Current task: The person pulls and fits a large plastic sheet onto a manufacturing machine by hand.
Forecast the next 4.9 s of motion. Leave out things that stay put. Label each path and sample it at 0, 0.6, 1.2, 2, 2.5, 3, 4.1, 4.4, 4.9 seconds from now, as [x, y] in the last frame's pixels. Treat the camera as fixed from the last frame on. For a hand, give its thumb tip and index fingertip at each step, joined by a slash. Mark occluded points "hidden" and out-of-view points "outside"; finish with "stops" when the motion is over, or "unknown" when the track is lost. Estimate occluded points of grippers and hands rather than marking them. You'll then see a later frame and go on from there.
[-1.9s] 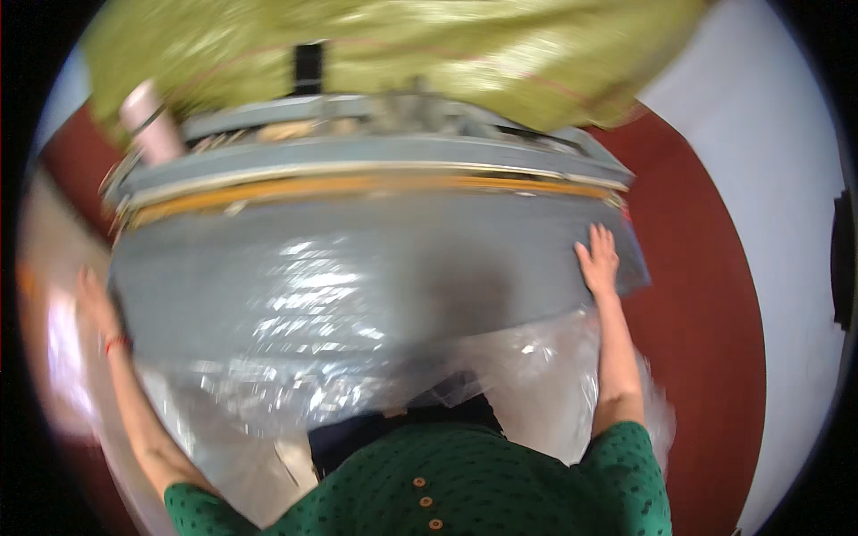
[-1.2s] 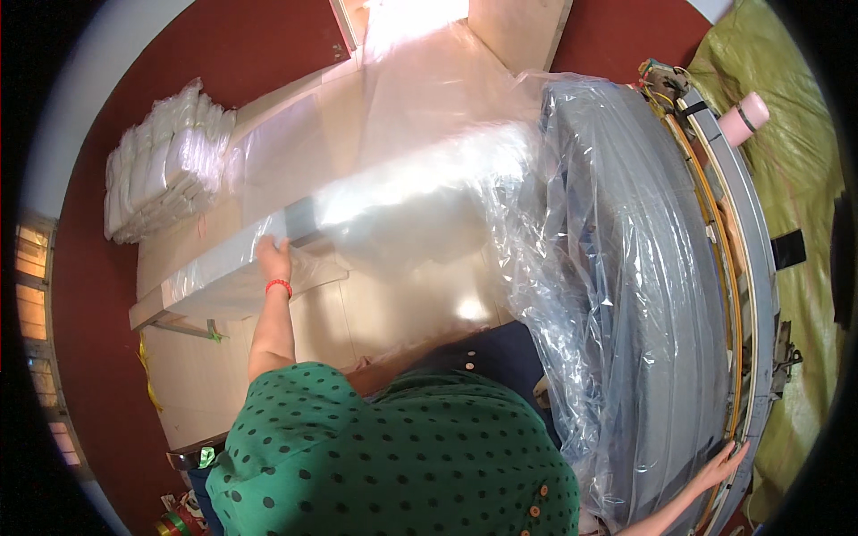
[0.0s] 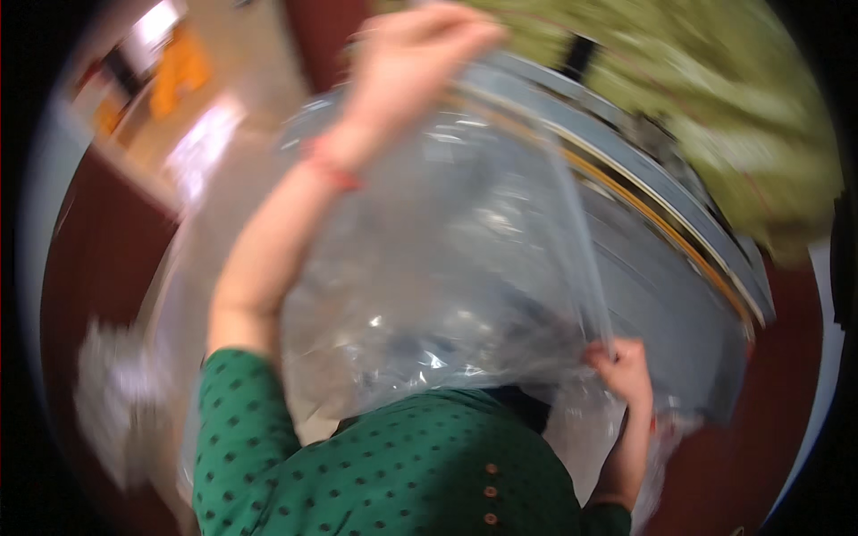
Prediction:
large clear plastic sheet: [436, 268] [585, 344] [606, 335] [467, 284] [454, 261] [464, 261] [575, 289] [574, 281] [527, 255]
left hand: [491, 31]/[489, 34] [566, 212]/[565, 215] [564, 218]/[564, 219] [286, 159]/[288, 161] [380, 157]/[379, 130] [387, 129]/[382, 126] [406, 92]/[401, 100] [401, 91]/[399, 95] [430, 106]/[432, 105]
right hand: [593, 357]/[592, 352] [706, 384]/[708, 385] [720, 342]/[720, 346] [723, 339]/[724, 341] [726, 344]/[729, 344] [735, 361]/[733, 361] [738, 321]/[737, 323] [741, 326]/[742, 329] [709, 232]/[715, 227]

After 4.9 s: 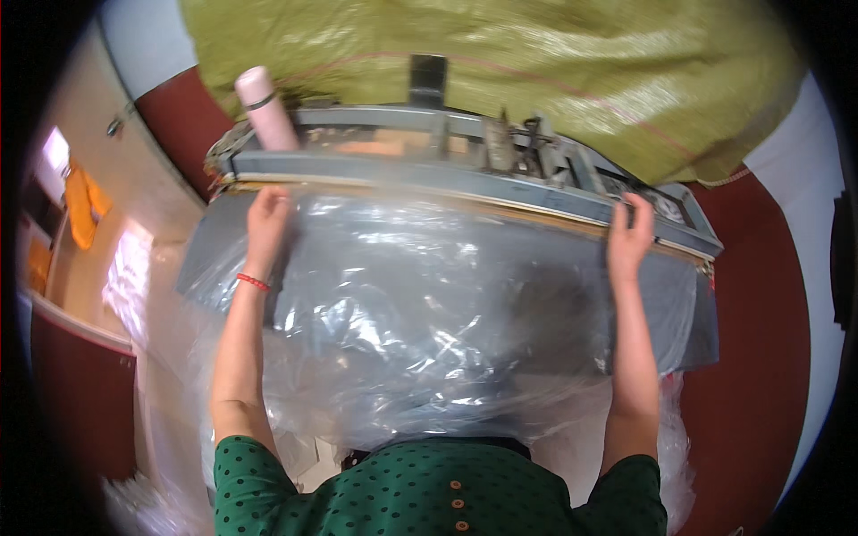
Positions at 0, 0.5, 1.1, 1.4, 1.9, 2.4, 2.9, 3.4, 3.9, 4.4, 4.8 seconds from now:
large clear plastic sheet: [429, 322] [361, 340] [445, 367] [393, 364] [404, 353] [418, 349] [410, 362] [435, 351] [492, 327] [497, 324] [470, 329]
left hand: [286, 200]/[288, 198] [255, 256]/[250, 251] [308, 335]/[299, 332] [166, 236]/[168, 228] [240, 288]/[231, 292] [287, 231]/[283, 235] [286, 249]/[278, 249] [286, 229]/[282, 226] [260, 184]/[260, 191] [247, 189]/[248, 197] [267, 196]/[269, 195]
right hand: [622, 207]/[627, 198] [387, 244]/[393, 245] [691, 300]/[692, 303] [704, 314]/[707, 320] [706, 316]/[708, 321] [705, 317]/[706, 323] [721, 324]/[717, 324] [728, 337]/[724, 332] [699, 264]/[697, 269] [702, 264]/[702, 267] [707, 286]/[709, 282]

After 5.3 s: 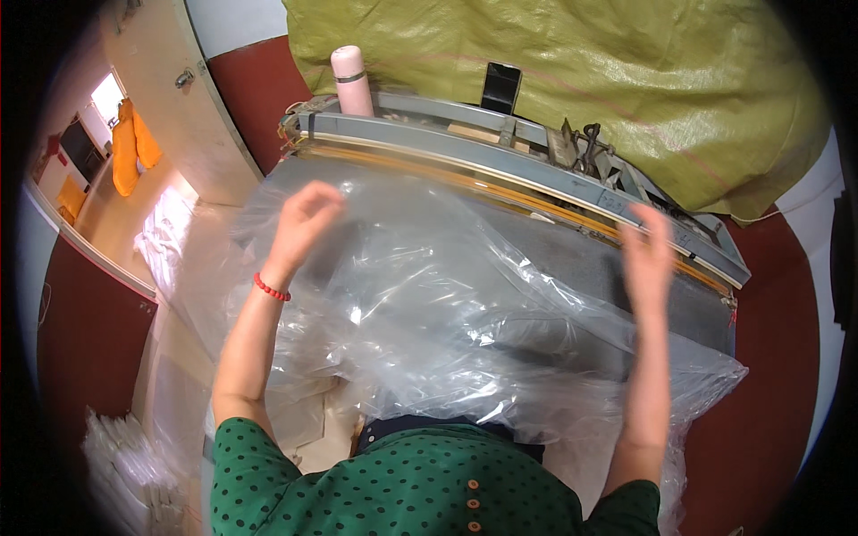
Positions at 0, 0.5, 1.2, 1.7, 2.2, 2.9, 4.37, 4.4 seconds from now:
large clear plastic sheet: [442, 322] [427, 320] [493, 348] [503, 357] [511, 349] [521, 323] [488, 367] [485, 366]
left hand: [338, 206]/[337, 205] [346, 239]/[343, 224] [407, 229]/[409, 227] [488, 280]/[483, 255] [462, 228]/[456, 228] [407, 168]/[403, 171] [507, 270]/[508, 254] [504, 265]/[507, 247]
right hand: [628, 229]/[637, 208] [470, 219]/[472, 226] [690, 307]/[689, 315] [689, 307]/[688, 313] [710, 316]/[708, 317] [669, 262]/[673, 266] [520, 279]/[511, 277] [517, 273]/[506, 272]

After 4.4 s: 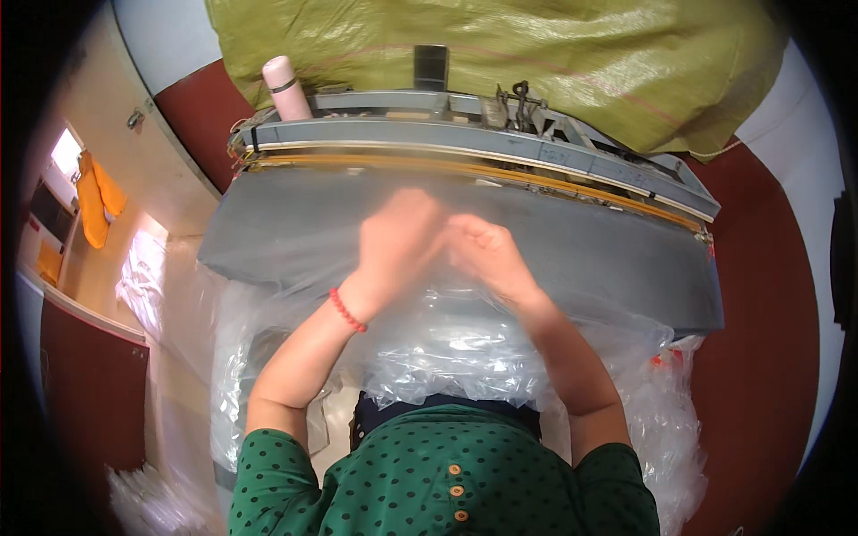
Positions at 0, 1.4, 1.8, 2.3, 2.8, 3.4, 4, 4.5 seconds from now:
large clear plastic sheet: [442, 335] [536, 325] [507, 337] [421, 314] [428, 308] [441, 313] [479, 288] [494, 283]
left hand: [442, 234]/[439, 215] [629, 362]/[626, 360] [475, 391]/[477, 389] [202, 211]/[187, 208] [263, 235]/[253, 204] [369, 220]/[366, 198] [327, 170]/[332, 173] [306, 160]/[305, 169]
right hand: [455, 238]/[444, 239] [706, 271]/[702, 276] [708, 273]/[706, 272] [705, 267]/[703, 270] [708, 270]/[705, 274] [734, 304]/[727, 302] [722, 263]/[721, 260] [679, 221]/[680, 226]

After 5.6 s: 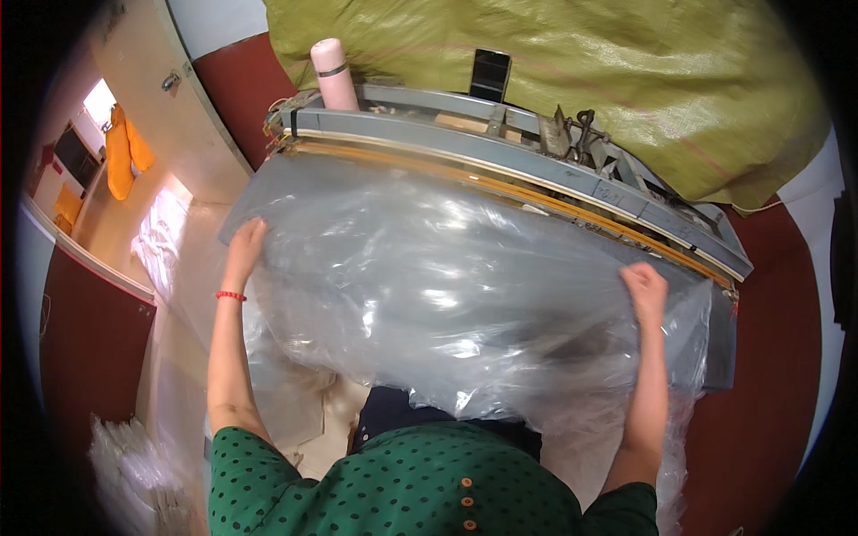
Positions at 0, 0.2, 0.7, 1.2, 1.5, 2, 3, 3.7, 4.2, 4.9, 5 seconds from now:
large clear plastic sheet: [442, 308] [456, 319] [456, 343] [453, 320] [469, 316] [471, 314] [505, 296] [482, 312] [477, 355] [468, 346] [462, 339]
left hand: [262, 227]/[264, 226] [304, 281]/[311, 266] [329, 314]/[347, 326] [315, 208]/[309, 190] [329, 211]/[323, 186] [361, 181]/[359, 173] [327, 149]/[321, 150] [356, 201]/[355, 203] [474, 283]/[485, 272] [289, 303]/[297, 295] [239, 241]/[244, 233]
right hand: [625, 272]/[628, 275] [691, 325]/[693, 333] [703, 337]/[703, 347] [701, 337]/[703, 347] [702, 340]/[703, 351] [703, 339]/[704, 352] [706, 273]/[707, 277] [701, 384]/[692, 396] [634, 299]/[644, 282] [706, 281]/[704, 274] [722, 310]/[722, 306]

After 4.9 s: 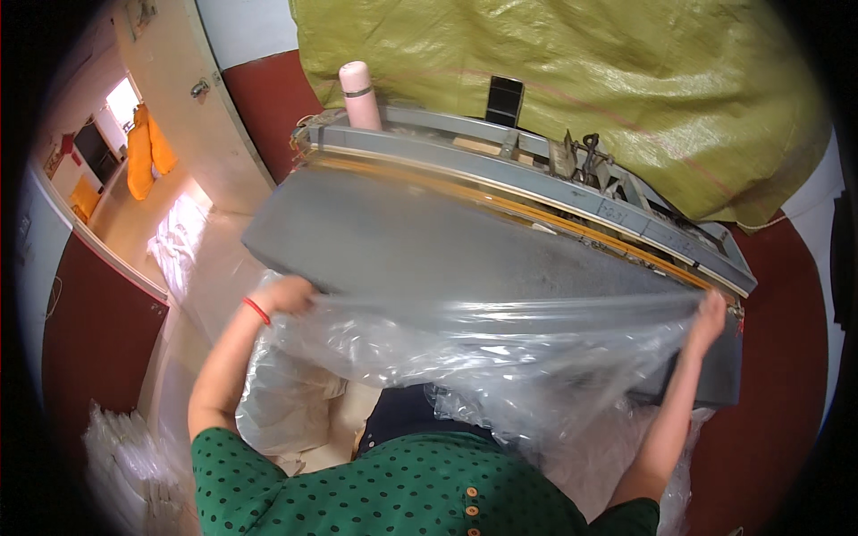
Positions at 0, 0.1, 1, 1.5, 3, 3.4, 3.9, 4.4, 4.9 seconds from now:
large clear plastic sheet: [476, 355] [470, 348] [424, 309] [393, 320] [294, 296] [420, 340] [531, 366] [585, 381] [597, 375]
left hand: [307, 309]/[314, 302] [262, 247]/[267, 240] [270, 184]/[272, 182] [255, 328]/[256, 328] [98, 329]/[83, 318] [238, 408]/[236, 390] [555, 281]/[567, 266] [618, 282]/[603, 297] [598, 307]/[586, 311]
right hand: [712, 295]/[710, 289] [729, 325]/[729, 322] [750, 342]/[751, 355] [734, 292]/[731, 296] [632, 186]/[635, 163] [607, 308]/[602, 295] [649, 359]/[649, 351] [631, 331]/[678, 301] [685, 306]/[674, 308]

